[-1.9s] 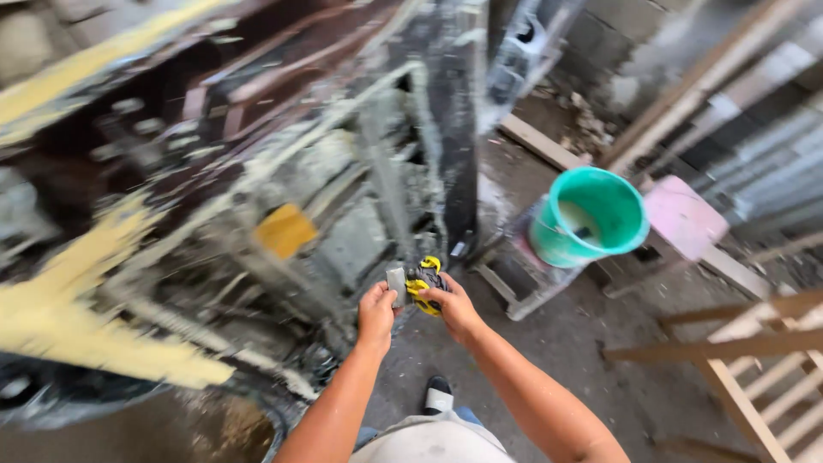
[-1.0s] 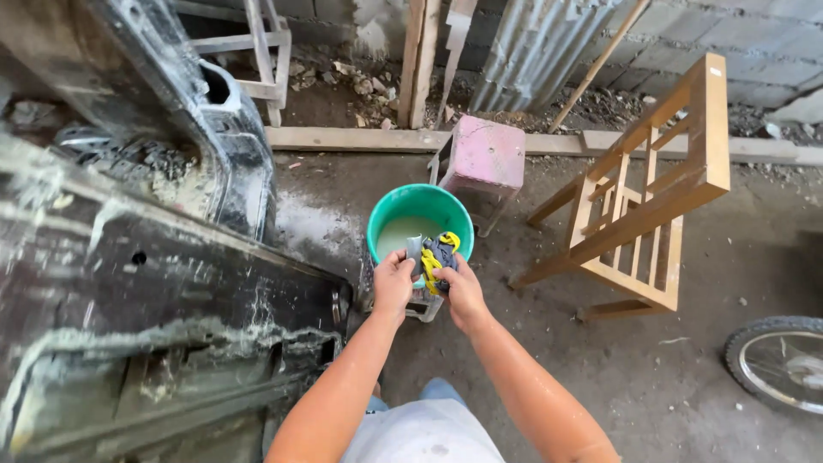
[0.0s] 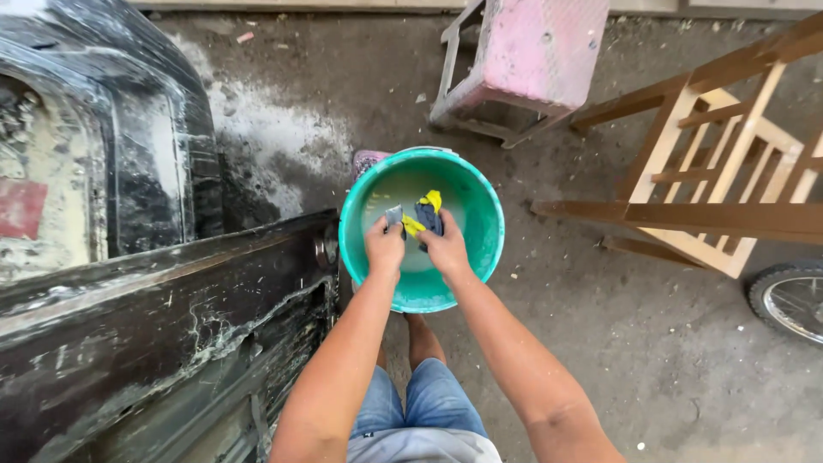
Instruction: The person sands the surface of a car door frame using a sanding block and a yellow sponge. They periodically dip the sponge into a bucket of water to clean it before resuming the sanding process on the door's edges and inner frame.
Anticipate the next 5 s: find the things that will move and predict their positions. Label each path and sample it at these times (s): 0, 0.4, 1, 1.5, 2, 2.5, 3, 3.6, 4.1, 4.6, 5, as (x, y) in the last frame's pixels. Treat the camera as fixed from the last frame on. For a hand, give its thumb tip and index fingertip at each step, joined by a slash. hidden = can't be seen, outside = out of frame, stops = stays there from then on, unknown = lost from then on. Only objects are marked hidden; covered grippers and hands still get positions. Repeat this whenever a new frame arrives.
yellow and dark gray sponge cloth: (424, 216) (402, 212) (405, 237) (389, 216) (421, 236) (403, 221) (409, 216) (423, 203) (417, 207) (431, 229) (438, 216)
gray sandpaper block: (393, 217) (385, 208) (404, 204) (423, 199) hidden hidden hidden (417, 218) (400, 207) stops
left hand: (401, 225)/(402, 215) (396, 217)/(387, 202) (384, 218)/(377, 217) (386, 196)/(386, 196) (419, 253)/(409, 228) (410, 220)/(405, 221) (405, 219)/(391, 223) (410, 212)/(414, 205) (400, 206)/(397, 202) (420, 227)/(412, 222) (397, 218)/(395, 216)
right hand: (418, 234)/(429, 210) (408, 219)/(418, 192) (405, 235)/(407, 216) (419, 210)/(418, 202) (428, 225)/(434, 219) (421, 209)/(421, 206) (434, 205)/(437, 206) (428, 229)/(431, 187) (431, 222)/(425, 207) (434, 237)/(433, 230) (432, 240)/(430, 218)

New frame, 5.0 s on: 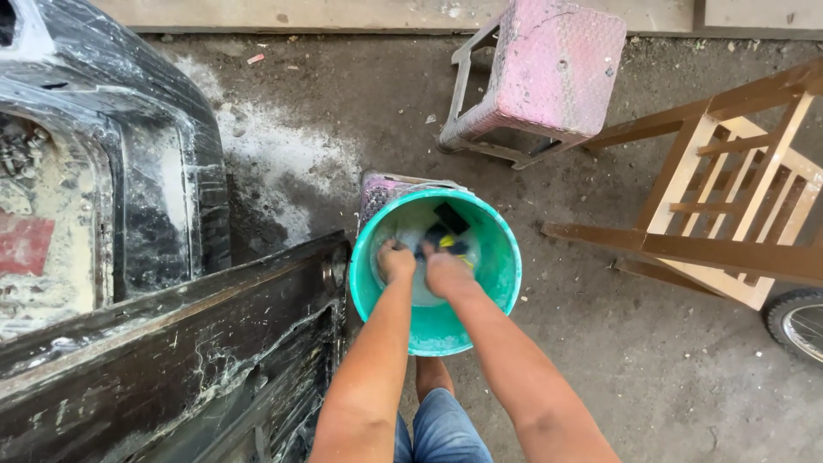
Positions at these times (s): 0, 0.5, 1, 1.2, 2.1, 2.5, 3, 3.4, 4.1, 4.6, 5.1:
yellow and dark gray sponge cloth: (441, 242) (428, 279) (472, 247) (476, 246) outside outside outside outside outside outside outside
gray sandpaper block: (399, 229) (397, 228) (446, 230) (445, 252) outside outside outside outside outside outside outside
left hand: (398, 241)/(396, 238) (393, 232)/(391, 229) (446, 242)/(447, 239) (458, 263)/(457, 259) outside outside outside outside outside outside outside
right hand: (435, 267)/(433, 243) (445, 300)/(434, 280) (476, 231)/(469, 224) (477, 248)/(471, 240) outside outside outside outside outside outside outside

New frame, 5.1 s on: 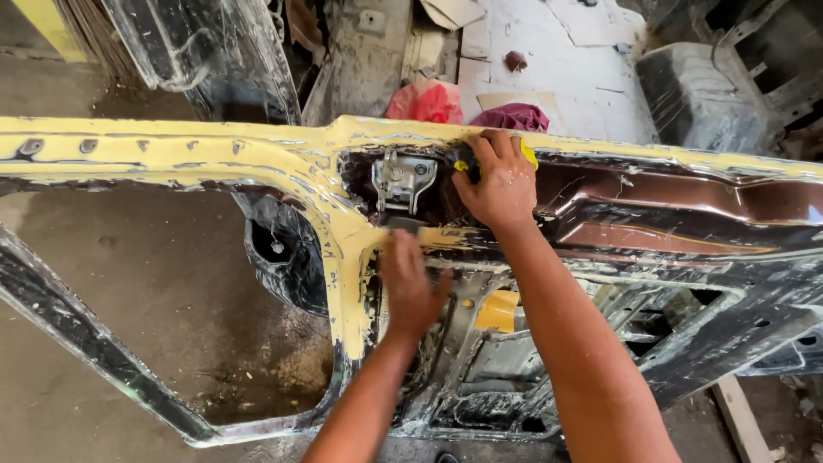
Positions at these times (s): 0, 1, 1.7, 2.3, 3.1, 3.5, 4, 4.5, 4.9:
yellow and dark gray sponge cloth: (495, 158) (492, 159) (474, 183) stops
gray sandpaper block: (404, 230) (391, 229) (395, 241) (421, 232) (387, 235) (426, 237) (391, 237) (440, 240) (390, 232)
left hand: (436, 264)/(397, 232) (439, 267)/(413, 232) (434, 269)/(402, 237) (457, 283)/(435, 241) (428, 263)/(395, 235) (448, 275)/(413, 239) (437, 268)/(409, 236) (472, 282)/(449, 242) (436, 272)/(410, 237)
right hand: (459, 172)/(469, 137) (460, 175)/(469, 143) (450, 205)/(447, 167) stops

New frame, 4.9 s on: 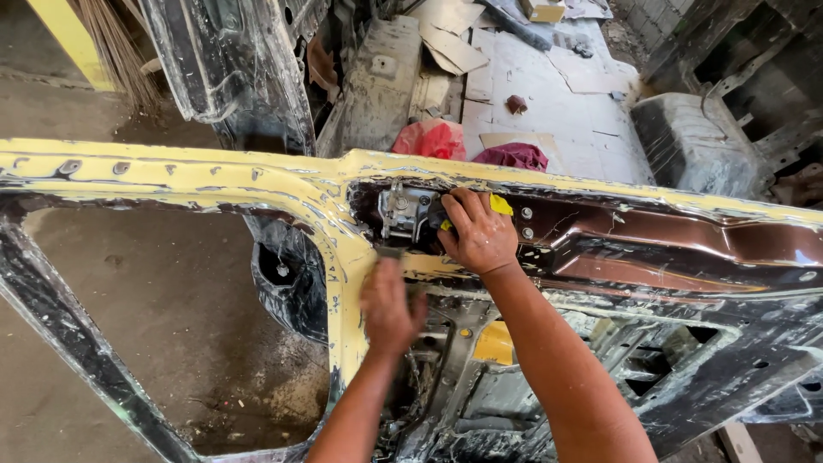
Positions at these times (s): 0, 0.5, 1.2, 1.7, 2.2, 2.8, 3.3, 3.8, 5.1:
gray sandpaper block: (390, 258) (402, 262) (425, 268) (419, 263) (372, 263) (357, 264) (383, 254) (415, 256) (385, 255)
left hand: (432, 299)/(408, 264) (422, 294)/(391, 260) (451, 310)/(428, 269) (438, 295)/(400, 265) (418, 289)/(385, 260) (395, 291)/(359, 263) (415, 284)/(384, 256) (431, 292)/(399, 257) (430, 293)/(408, 260)

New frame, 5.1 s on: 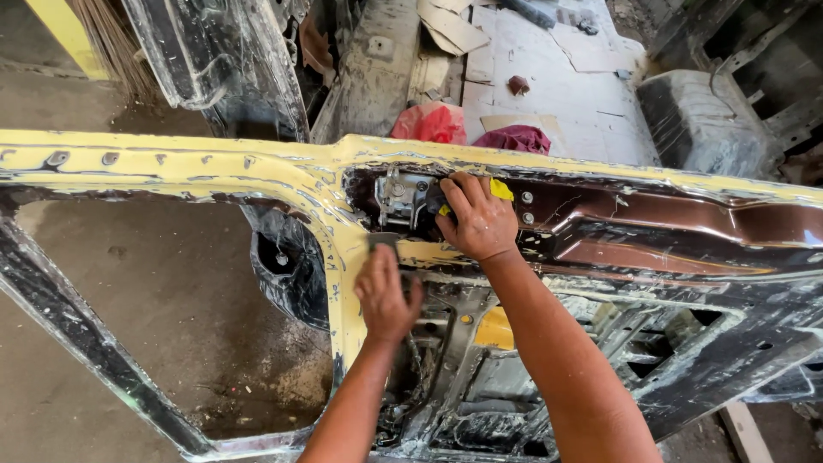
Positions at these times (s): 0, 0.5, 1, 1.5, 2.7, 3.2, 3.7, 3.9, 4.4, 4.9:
gray sandpaper block: (382, 246) (424, 246) (433, 253) (391, 249) (446, 254) (451, 253) (438, 249) (343, 219) (373, 250) (345, 224)
left hand: (429, 283)/(405, 250) (440, 282)/(408, 249) (454, 295)/(434, 257) (432, 293)/(413, 254) (471, 301)/(452, 261) (474, 297)/(458, 255) (455, 294)/(439, 254) (378, 264)/(354, 233) (374, 275)/(369, 245) (356, 265)/(341, 227)

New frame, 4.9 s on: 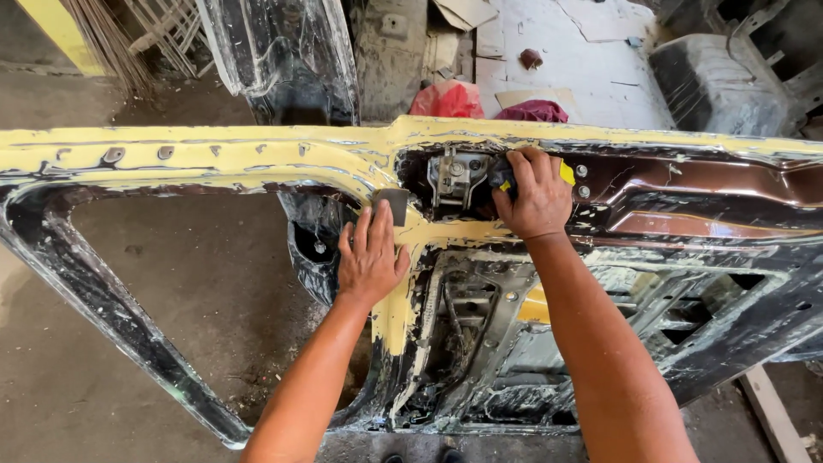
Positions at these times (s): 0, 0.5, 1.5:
yellow and dark gray sponge cloth: (530, 175) (530, 176) (445, 239)
left hand: (403, 248)/(386, 210) (404, 238)/(385, 196) (397, 238)/(378, 191)
right hand: (499, 189)/(510, 153) (498, 189)/(510, 153) (433, 259)/(420, 237)

